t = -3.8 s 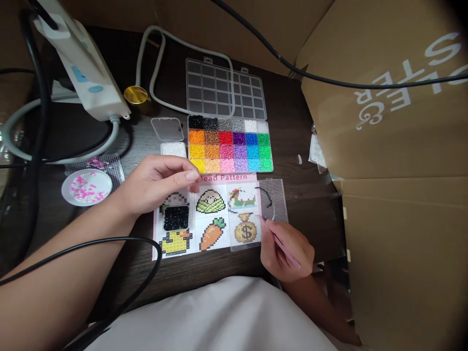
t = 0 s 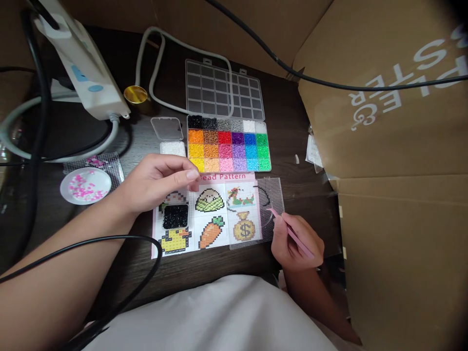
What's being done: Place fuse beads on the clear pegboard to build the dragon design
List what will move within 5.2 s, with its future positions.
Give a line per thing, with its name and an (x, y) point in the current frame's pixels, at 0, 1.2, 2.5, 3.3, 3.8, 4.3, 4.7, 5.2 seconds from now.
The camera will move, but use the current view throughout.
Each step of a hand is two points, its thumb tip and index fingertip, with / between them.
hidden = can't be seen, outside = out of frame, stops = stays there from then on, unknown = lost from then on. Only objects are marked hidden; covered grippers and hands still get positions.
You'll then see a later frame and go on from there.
pink tweezers: (293, 234) (278, 242) (273, 242) (285, 228) (285, 228) (296, 227) (299, 226) (296, 228)
right hand: (279, 218)/(280, 217) (264, 234)/(262, 224) (263, 232)/(258, 227) (275, 224)/(275, 217) (277, 222)/(274, 216) (286, 221)/(285, 214) (291, 219)/(288, 214) (286, 221)/(286, 216)

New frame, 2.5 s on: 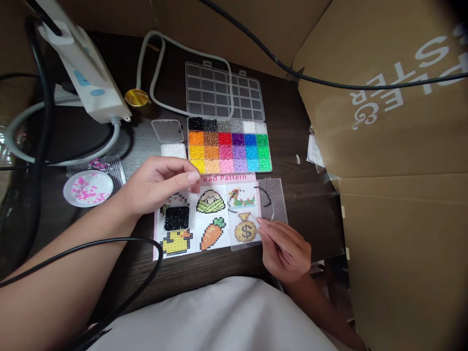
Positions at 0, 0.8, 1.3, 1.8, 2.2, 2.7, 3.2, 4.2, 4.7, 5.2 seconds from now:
pink tweezers: (274, 243) (287, 229) (286, 229) (298, 228) (301, 226) (298, 229) (263, 239) (260, 233) stops
right hand: (265, 233)/(260, 228) (277, 225)/(276, 218) (278, 223)/(276, 216) (288, 222)/(287, 215) (293, 220)/(290, 215) (288, 222)/(287, 216) (254, 232)/(249, 227) (252, 229)/(245, 220) stops

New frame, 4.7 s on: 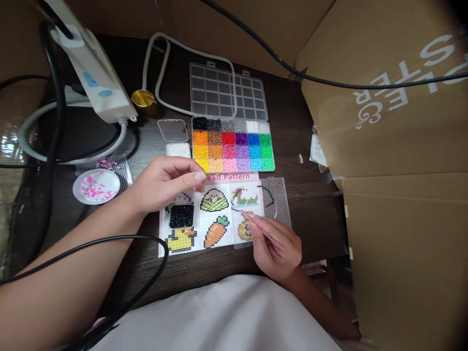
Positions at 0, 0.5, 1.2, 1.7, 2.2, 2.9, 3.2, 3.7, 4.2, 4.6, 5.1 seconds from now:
pink tweezers: (263, 231) (263, 232) (262, 231) (292, 229) (290, 230) stops
right hand: (254, 226)/(248, 218) (254, 227)/(249, 218) (255, 226)/(250, 218) (281, 224)/(281, 215) (278, 222)/(276, 214) (278, 224)/(277, 213) stops

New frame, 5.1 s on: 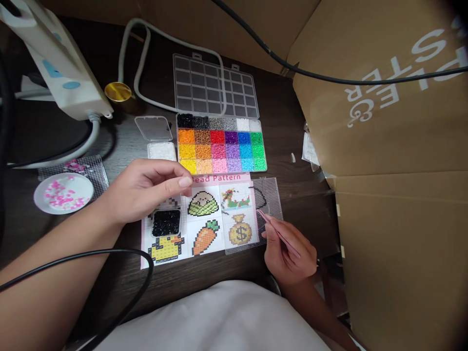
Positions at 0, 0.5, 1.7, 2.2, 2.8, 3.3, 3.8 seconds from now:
pink tweezers: (279, 235) (281, 246) (253, 243) (262, 238) (263, 257) (262, 257) (230, 289)
right hand: (268, 229)/(270, 221) (263, 238)/(267, 231) (240, 238)/(239, 235) (253, 232)/(244, 232) (251, 241)/(244, 234) (254, 251)/(248, 241) (216, 279)/(200, 284)

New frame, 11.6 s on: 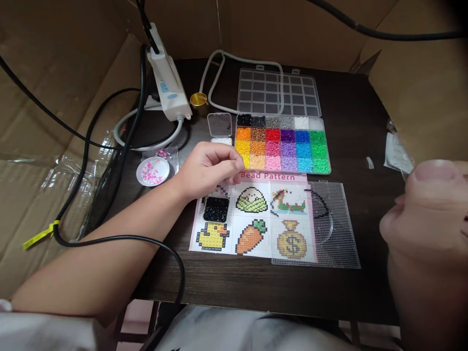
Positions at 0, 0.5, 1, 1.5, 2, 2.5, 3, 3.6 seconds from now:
pink tweezers: hidden hidden outside (391, 246) (354, 269) (321, 243) (315, 236) (320, 240)

